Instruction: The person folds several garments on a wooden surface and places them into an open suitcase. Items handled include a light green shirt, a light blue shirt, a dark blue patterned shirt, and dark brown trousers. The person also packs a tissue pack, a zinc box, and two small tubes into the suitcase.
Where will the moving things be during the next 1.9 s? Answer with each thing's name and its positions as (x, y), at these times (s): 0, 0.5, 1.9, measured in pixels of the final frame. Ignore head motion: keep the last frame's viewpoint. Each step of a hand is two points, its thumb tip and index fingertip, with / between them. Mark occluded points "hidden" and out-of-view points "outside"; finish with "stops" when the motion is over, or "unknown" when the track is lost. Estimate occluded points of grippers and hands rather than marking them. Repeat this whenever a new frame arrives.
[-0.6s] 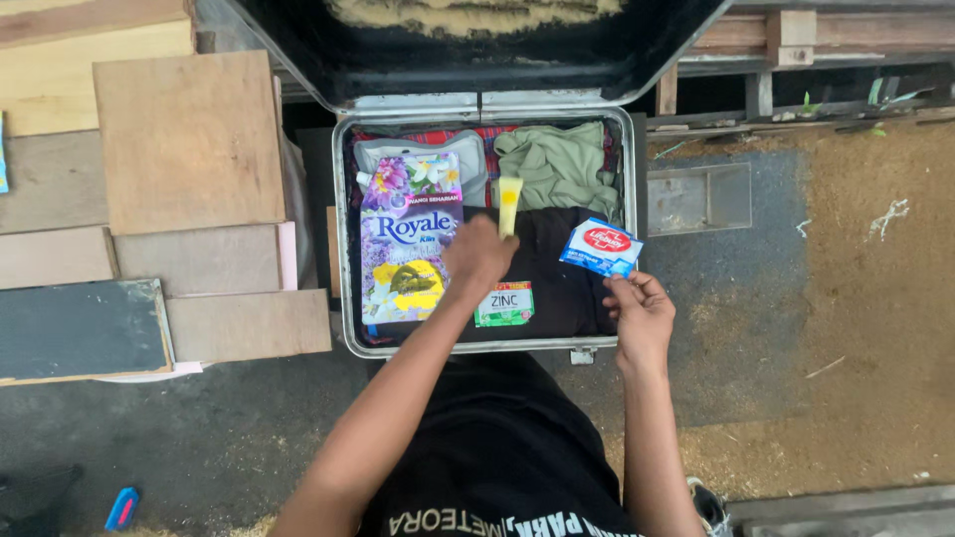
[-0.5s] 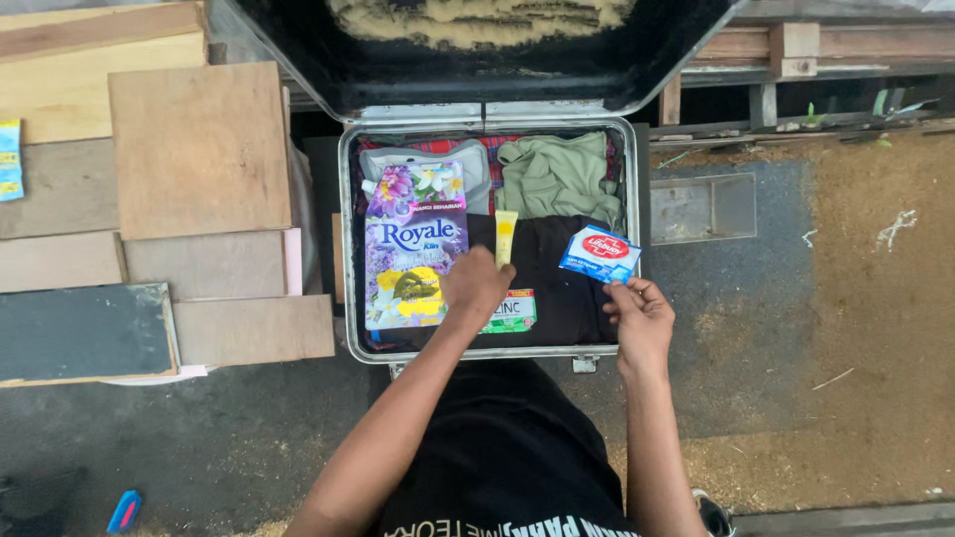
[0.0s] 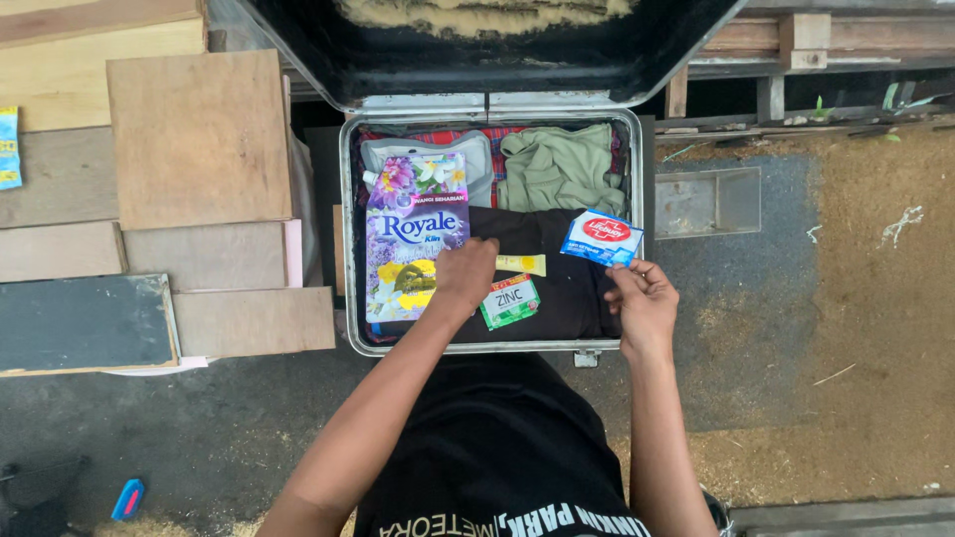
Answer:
blue and red Lifebuoy soap pack: (603, 239) (578, 284) (550, 290)
left hand: (484, 260)/(492, 251) (511, 324)/(504, 286) (277, 277)/(243, 240)
right hand: (617, 267)/(620, 266) (602, 300)/(606, 296) (409, 253)/(411, 235)

